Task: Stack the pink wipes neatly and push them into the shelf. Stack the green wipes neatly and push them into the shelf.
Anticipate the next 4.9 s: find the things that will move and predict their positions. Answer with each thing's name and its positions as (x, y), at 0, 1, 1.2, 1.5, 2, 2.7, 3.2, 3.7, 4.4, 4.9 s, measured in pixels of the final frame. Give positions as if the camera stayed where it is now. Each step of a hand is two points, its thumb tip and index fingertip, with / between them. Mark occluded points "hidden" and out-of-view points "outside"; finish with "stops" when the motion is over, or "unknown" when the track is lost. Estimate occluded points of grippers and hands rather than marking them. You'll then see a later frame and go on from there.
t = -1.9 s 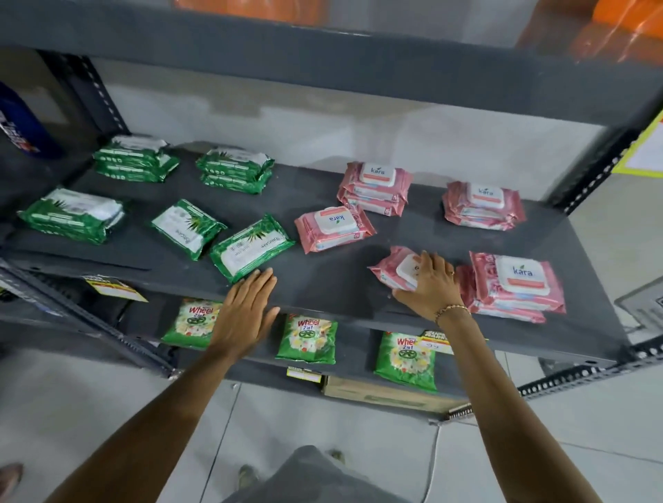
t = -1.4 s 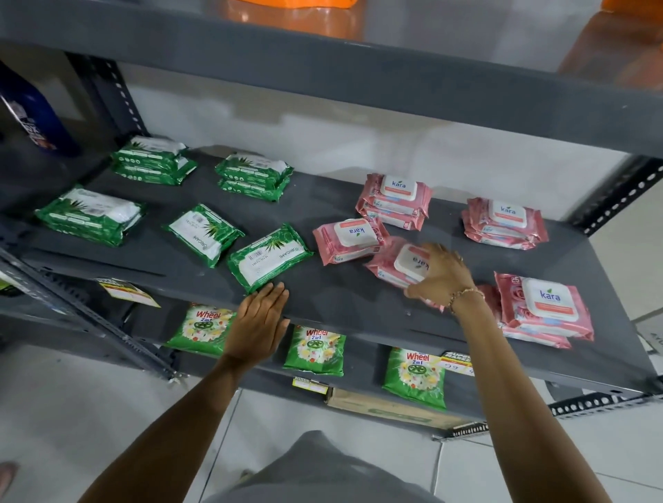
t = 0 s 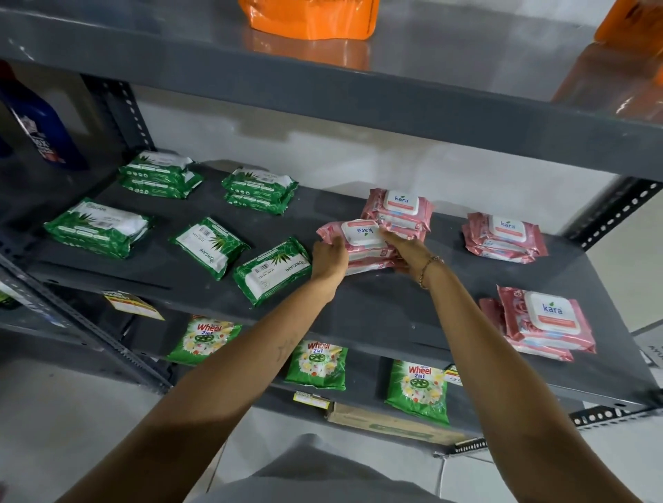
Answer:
pink Kara wipes pack: (371, 261) (401, 305) (375, 303) (391, 303) (391, 308) stops
pink Kara wipes pack: (357, 238) (394, 272) (392, 275) (391, 274) (398, 277) (399, 284) stops
stack of pink Kara wipes: (399, 213) (399, 213) (399, 213) (399, 213) (399, 213) (399, 213) (399, 213) (397, 217) (398, 213) (422, 214)
left hand: (335, 232)/(329, 246) (380, 258)/(384, 280) (383, 250)/(380, 274) (360, 276)/(337, 294) (377, 261)/(382, 280) (379, 267)/(385, 285) (371, 250)/(360, 261) (368, 199)/(368, 216) (374, 200)/(385, 216) (256, 234)/(258, 217)
right hand: (377, 227)/(380, 233) (405, 269)/(407, 288) (384, 278)/(396, 299) (416, 250)/(424, 265) (415, 284)/(413, 297) (420, 293)/(423, 305) (439, 271)/(437, 287) (429, 239)/(419, 242) (429, 232)/(418, 239) (380, 208)/(376, 194)

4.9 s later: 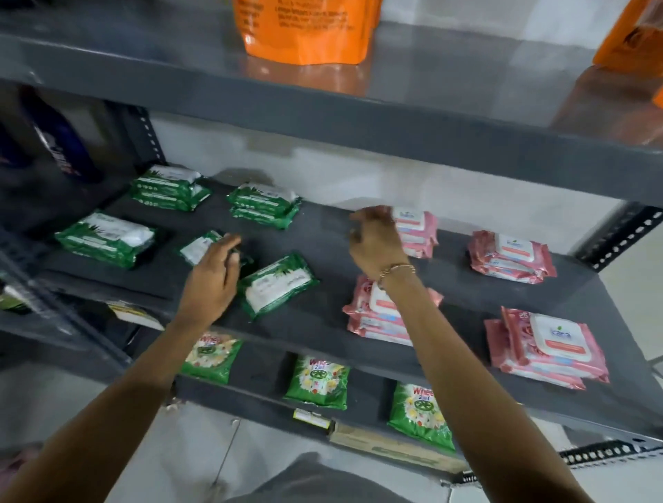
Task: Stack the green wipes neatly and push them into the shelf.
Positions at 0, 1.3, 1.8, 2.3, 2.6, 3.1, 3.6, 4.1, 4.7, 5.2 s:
green wipes pack: (277, 284) (168, 255) (171, 251) (177, 257) (192, 261) (199, 262) (205, 261) (202, 260) (203, 266) (203, 266)
green wipes pack: (207, 250) (207, 250) (207, 250) (205, 279) (209, 283) (216, 285) (213, 285) (207, 283) (202, 287) (202, 287)
left hand: (235, 255)/(238, 238) (116, 308)/(122, 293) (116, 307)/(127, 293) (169, 246)/(174, 263) (182, 237)/(188, 253) (173, 246)/(167, 263) (184, 244)/(181, 256) (186, 250)/(174, 260) (188, 229)/(191, 219) (215, 252)/(219, 235)
right hand: (359, 232)/(356, 217) (173, 284)/(204, 256) (164, 259)/(208, 243) (174, 254)/(207, 274) (189, 265)/(238, 262) (209, 254)/(237, 265) (219, 267)/(237, 277) (215, 270)/(222, 274) (269, 267)/(267, 263) (346, 288)/(356, 286)

